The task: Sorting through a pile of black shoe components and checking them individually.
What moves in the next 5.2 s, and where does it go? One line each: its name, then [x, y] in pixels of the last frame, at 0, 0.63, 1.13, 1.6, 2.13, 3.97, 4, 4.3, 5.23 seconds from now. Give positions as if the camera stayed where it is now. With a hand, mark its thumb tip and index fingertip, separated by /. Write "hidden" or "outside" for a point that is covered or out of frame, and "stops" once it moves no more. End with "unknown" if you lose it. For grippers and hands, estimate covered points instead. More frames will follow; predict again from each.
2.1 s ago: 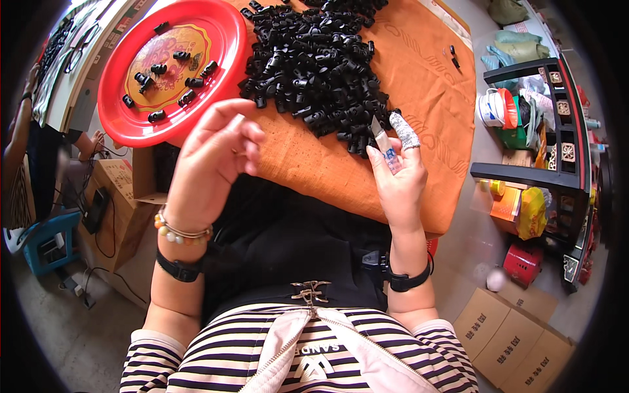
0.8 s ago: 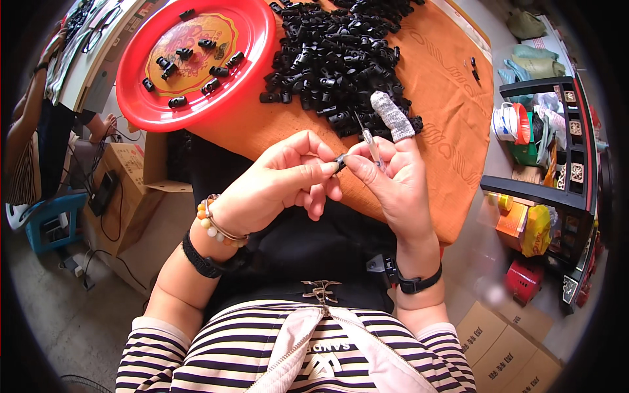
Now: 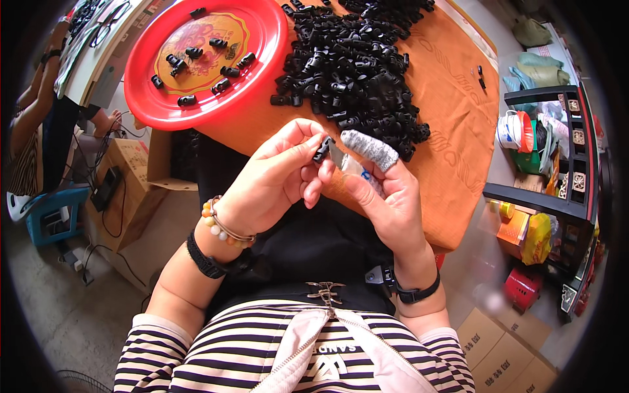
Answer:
small knife with wrapped handle: [350, 165] [342, 175] [341, 177] [353, 165] [364, 146] [351, 140] [354, 139] [415, 141] [391, 158]
black plastic cord lock: [322, 150] [325, 153] [322, 156] [322, 157] [332, 165] [328, 164] [326, 166] [260, 101] [210, 74]
left hand: [315, 135]/[324, 135] [312, 141]/[326, 144] [311, 143]/[322, 144] [313, 142]/[324, 147] [324, 150]/[333, 156] [319, 147]/[328, 151] [319, 147]/[328, 151] [244, 96]/[261, 91] [315, 147]/[329, 136]
right hand: [350, 178]/[351, 139] [342, 188]/[343, 150] [341, 188]/[340, 154] [351, 180]/[351, 146] [348, 155]/[353, 120] [339, 158]/[350, 114] [343, 154]/[355, 110] [396, 148]/[408, 118] [391, 165]/[409, 132]

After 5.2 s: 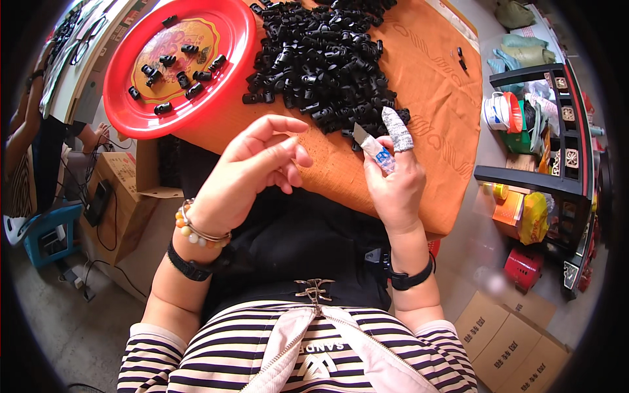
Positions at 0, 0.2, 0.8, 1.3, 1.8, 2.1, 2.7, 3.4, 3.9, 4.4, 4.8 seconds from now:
small knife with wrapped handle: [371, 146] [368, 145] [369, 141] [351, 141] [342, 141] [330, 149] [316, 169] [318, 169] [315, 171] stops
black plastic cord lock: hidden hidden [337, 162] [320, 169] [300, 148] [294, 143] [297, 147] stops
left hand: [288, 141]/[303, 130] [305, 154]/[316, 142] [322, 160]/[338, 152] [310, 156]/[319, 153] [288, 144]/[307, 134] [278, 139]/[302, 129] [279, 136]/[298, 136] [282, 145]/[297, 134] stops
right hand: [372, 154]/[388, 118] [371, 153]/[388, 116] [349, 163]/[366, 110] [331, 157]/[341, 113] [336, 158]/[335, 121] [331, 163]/[325, 127] [314, 182]/[313, 145] [315, 184]/[313, 148] stops

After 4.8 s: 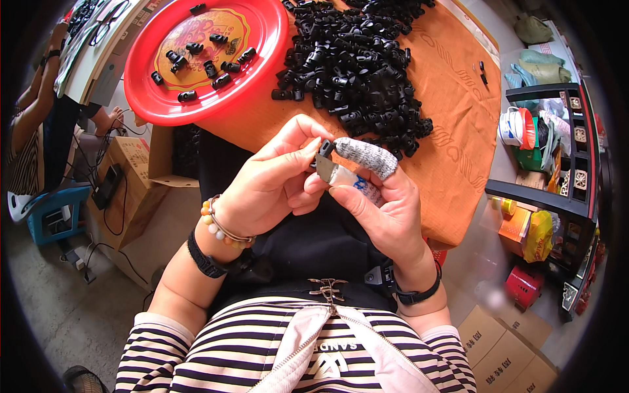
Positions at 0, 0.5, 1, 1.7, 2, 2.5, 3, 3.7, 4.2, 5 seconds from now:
small knife with wrapped handle: [341, 176] [346, 165] [347, 142] [417, 154] [402, 156] [380, 178] [360, 167] [349, 169] stops
black plastic cord lock: [323, 151] [318, 156] [324, 172] [230, 78] [195, 47] stops
black plastic cord lock: hidden hidden hidden hidden hidden [355, 174] [328, 144] [337, 145] stops
left hand: [310, 141]/[327, 138] [312, 144]/[325, 131] [321, 155]/[335, 150] [204, 79]/[220, 53] [294, 123]/[310, 112] [343, 155]/[354, 157] [318, 136]/[335, 131] [322, 141]/[338, 130] [319, 145]/[332, 135] [318, 143]/[332, 136]
right hand: [339, 190]/[342, 149] [344, 182]/[343, 147] [341, 154]/[350, 109] [402, 158]/[422, 133] [396, 161]/[416, 132] [365, 183]/[384, 127] [357, 181]/[363, 137] [347, 177]/[353, 141] [345, 179]/[348, 143] [345, 182]/[349, 143]

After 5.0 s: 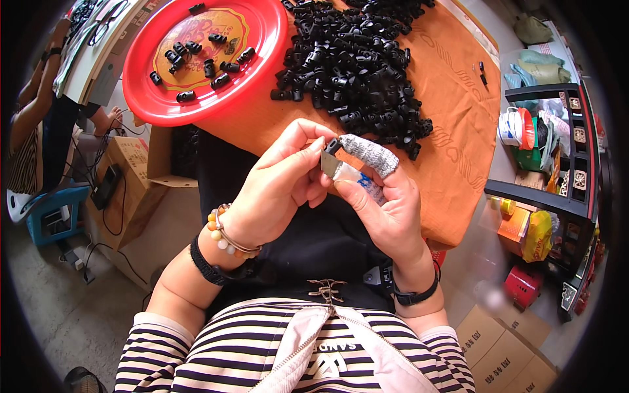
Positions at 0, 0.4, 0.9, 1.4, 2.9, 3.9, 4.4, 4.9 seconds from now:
small knife with wrapped handle: [345, 173] [351, 165] [352, 138] [433, 138] [381, 145] [351, 174] [352, 174] [356, 166]
black plastic cord lock: [332, 147] [325, 155] [337, 152] [253, 87] [214, 58] stops
black plastic cord lock: hidden hidden hidden hidden [349, 178] [337, 148] [337, 147] [329, 161]
left hand: [317, 144]/[332, 136] [316, 144]/[331, 137] [323, 143]/[335, 143] [241, 88]/[254, 77] [344, 165]/[360, 163] [323, 147]/[331, 139] stops
right hand: [344, 183]/[348, 144] [349, 178]/[349, 146] [337, 158]/[352, 110] [412, 139]/[432, 112] [365, 160]/[380, 112] [351, 184]/[350, 146] [350, 186]/[354, 145] [355, 183]/[356, 146]

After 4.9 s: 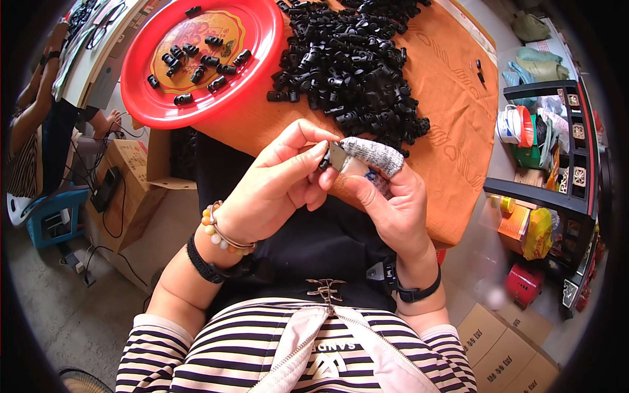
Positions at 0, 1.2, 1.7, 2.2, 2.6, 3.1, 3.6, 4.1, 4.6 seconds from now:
small knife with wrapped handle: [353, 166] [412, 156] [409, 157] [362, 166] [351, 173] [345, 173] [342, 176] [348, 173] [342, 176]
black plastic cord lock: [325, 161] hidden [202, 88] stops
black plastic cord lock: hidden hidden [392, 160] [345, 173] [324, 150] [328, 151] [325, 155] [324, 161] [329, 151]
left hand: [316, 144]/[331, 137] [215, 89]/[233, 67] [331, 156]/[341, 143] [336, 159]/[352, 164] [314, 142]/[336, 137] [314, 140]/[335, 147] [314, 144]/[330, 152] [317, 147]/[334, 152] [316, 143]/[335, 146]
right hand: [351, 183]/[352, 146] [398, 159]/[424, 131] [387, 168]/[409, 127] [345, 184]/[360, 123] [348, 183]/[357, 139] [343, 185]/[348, 147] [343, 187]/[341, 155] [346, 186]/[344, 156] [342, 186]/[343, 150]

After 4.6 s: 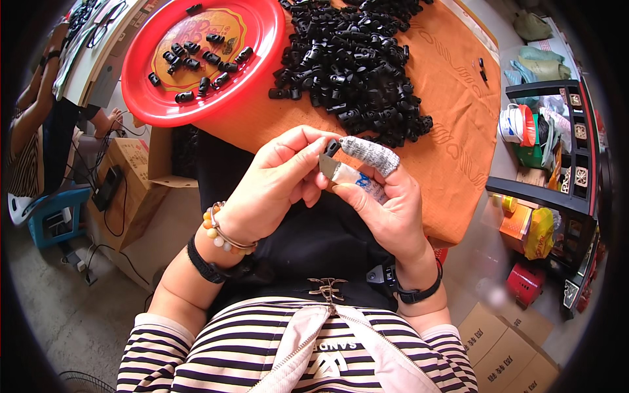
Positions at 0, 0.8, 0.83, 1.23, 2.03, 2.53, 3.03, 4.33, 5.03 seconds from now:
small knife with wrapped handle: [344, 174] [349, 166] [349, 166] [343, 173] [348, 162] [366, 124] [446, 130] [385, 143] [350, 167]
black plastic cord lock: [331, 148] [325, 153] [325, 153] [328, 149] [320, 153] [319, 146] hidden [217, 70] [217, 70]
black plastic cord lock: hidden hidden hidden hidden hidden hidden hidden [344, 160] [333, 141]
left hand: [318, 140]/[337, 144] [316, 143]/[332, 143] [316, 144]/[333, 144] [315, 142]/[334, 143] [312, 139]/[336, 143] [300, 138]/[318, 129] [192, 76]/[206, 47] [336, 155]/[352, 143] [318, 134]/[339, 127]
right hand: [345, 184]/[345, 148] [347, 181]/[345, 149] [348, 180]/[346, 148] [343, 183]/[344, 148] [349, 176]/[348, 144] [352, 139]/[365, 102] [430, 127]/[453, 111] [370, 158]/[375, 116] [349, 180]/[349, 138]

